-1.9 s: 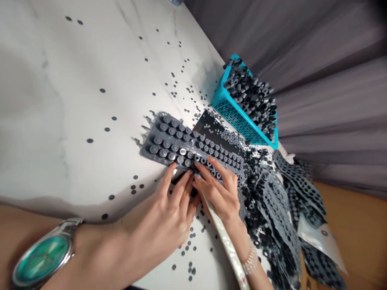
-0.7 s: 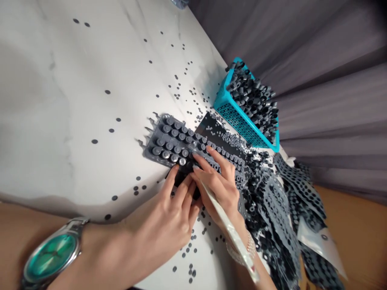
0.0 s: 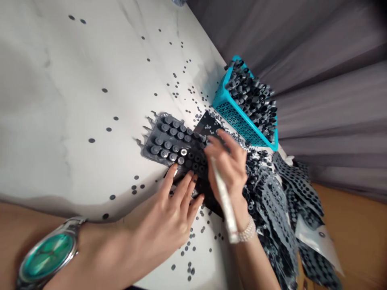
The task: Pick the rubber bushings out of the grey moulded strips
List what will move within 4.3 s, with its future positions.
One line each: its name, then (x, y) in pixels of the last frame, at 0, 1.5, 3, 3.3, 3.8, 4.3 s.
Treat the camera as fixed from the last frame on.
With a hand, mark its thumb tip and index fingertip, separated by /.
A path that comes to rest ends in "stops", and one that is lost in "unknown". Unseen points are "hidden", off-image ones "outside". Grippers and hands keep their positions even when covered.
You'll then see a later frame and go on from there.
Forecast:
white pen-shaped picking tool: (224, 197) (224, 211) (217, 215) (209, 208) (229, 225) (215, 230)
right hand: (212, 155)/(204, 152) (201, 168)/(199, 161) (194, 170)/(186, 171) (190, 160)/(182, 160) (197, 175)/(188, 176) (189, 176)/(180, 175)

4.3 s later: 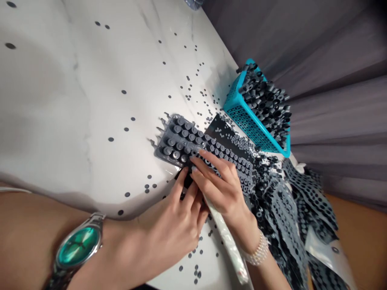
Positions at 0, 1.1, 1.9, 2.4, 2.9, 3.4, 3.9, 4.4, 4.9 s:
white pen-shaped picking tool: (226, 235) (230, 216) (229, 185) (232, 226) (223, 198) (223, 207) (204, 198) (213, 155) (239, 217)
left hand: (195, 225)/(204, 201) (197, 224)/(204, 202) (198, 228)/(209, 202) (192, 224)/(199, 200) (197, 228)/(205, 203) (196, 224)/(203, 201) (197, 223)/(204, 201) (200, 222)/(208, 202) (200, 216)/(207, 201)
right hand: (199, 179)/(190, 177) (199, 166)/(190, 165) (209, 142)/(199, 140) (198, 178)/(189, 178) (200, 150)/(188, 149) (191, 163)/(181, 164) (191, 149)/(178, 151) (188, 103)/(173, 109) (200, 170)/(188, 166)

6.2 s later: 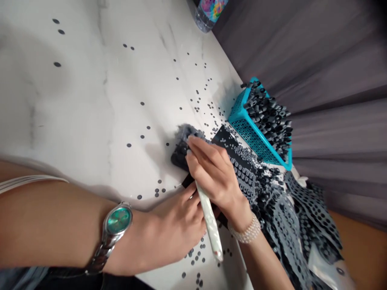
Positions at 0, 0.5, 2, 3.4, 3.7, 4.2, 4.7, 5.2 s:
grey moulded rubber strip with bushings: (213, 161) (213, 161) (215, 166) (213, 166) (206, 163) (195, 157) (183, 152) (184, 151)
white pen-shaped picking tool: (209, 216) (239, 212) (235, 235) (302, 219) (342, 245) (316, 245) (255, 234) (243, 236)
left hand: (203, 222)/(210, 206) (207, 225)/(216, 206) (174, 125)/(174, 124) (179, 145)/(179, 141) unknown
right hand: (194, 161)/(183, 161) (201, 162)/(195, 162) (203, 170)/(197, 168) (265, 165)/(265, 162) (308, 189)/(300, 190) (294, 203)/(286, 205) (244, 198)/(240, 195) (241, 198)/(233, 194)

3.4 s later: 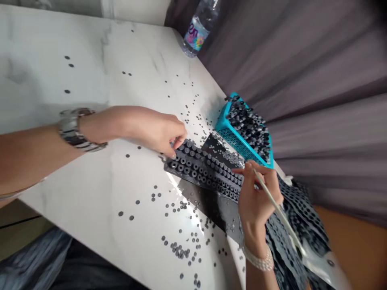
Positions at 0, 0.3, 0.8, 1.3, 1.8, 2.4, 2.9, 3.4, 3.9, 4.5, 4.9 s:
grey moulded rubber strip with bushings: (204, 171) (197, 168) (187, 164) (176, 159) stops
white pen-shaped picking tool: (278, 209) (313, 229) (296, 234) (246, 232) (235, 234) (256, 229) (242, 229) (257, 220) (242, 229) (257, 221) (247, 244)
right hand: (246, 166)/(246, 164) (283, 184)/(278, 186) (275, 198)/(269, 201) (233, 198)/(230, 196) (231, 198)/(224, 196) (245, 195)/(242, 194) (232, 195)/(227, 191) (251, 191)/(246, 190) (230, 193)/(225, 192) (244, 190)/(242, 189) (228, 201)/(227, 201)

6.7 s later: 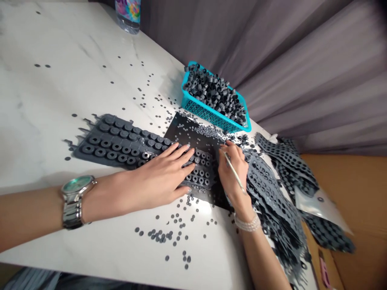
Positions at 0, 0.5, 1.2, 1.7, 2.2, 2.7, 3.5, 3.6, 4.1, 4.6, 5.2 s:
white pen-shaped picking tool: (235, 172) (224, 211) (236, 193) (217, 196) (235, 180) (216, 208) (220, 192) (219, 190) (215, 178) (218, 203) (232, 176)
left hand: (190, 186)/(195, 164) (192, 188)/(192, 166) (191, 192)/(194, 163) (189, 189)/(188, 162) (190, 188)/(188, 162) (189, 190)/(188, 162) (186, 191)/(188, 162) (185, 190)/(187, 162) (186, 191)/(186, 163) (186, 192)/(186, 164) (189, 192)/(189, 164)
right hand: (222, 152)/(217, 153) (203, 174)/(197, 173) (214, 164)/(211, 163) (199, 165)/(194, 165) (214, 154)/(211, 153) (197, 173)/(192, 171) (198, 162)/(193, 161) (196, 161)/(190, 160) (206, 148)/(201, 147) (194, 170)/(188, 168) (216, 150)/(213, 146)

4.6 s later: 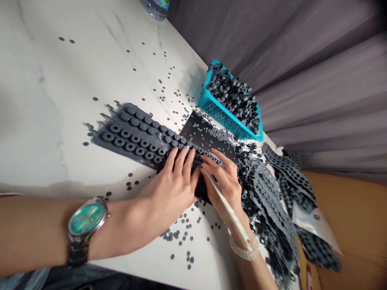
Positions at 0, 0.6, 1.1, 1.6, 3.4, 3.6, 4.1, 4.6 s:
grey moulded rubber strip with bushings: (162, 147) (163, 148) (165, 147) (160, 145) hidden (175, 147) stops
white pen-shaped picking tool: (229, 209) (244, 184) (224, 189) (217, 197) (237, 192) (225, 190) (212, 185) (222, 200)
left hand: (193, 192)/(196, 164) (195, 193)/(199, 165) (188, 189)/(193, 159) (187, 185)/(193, 160) unknown
right hand: (205, 172)/(200, 169) (230, 155)/(227, 151) (203, 157)/(199, 157) (201, 160)/(195, 159) (213, 157)/(210, 155) (203, 156)/(198, 155) (209, 150)/(202, 149) (202, 163)/(199, 163)

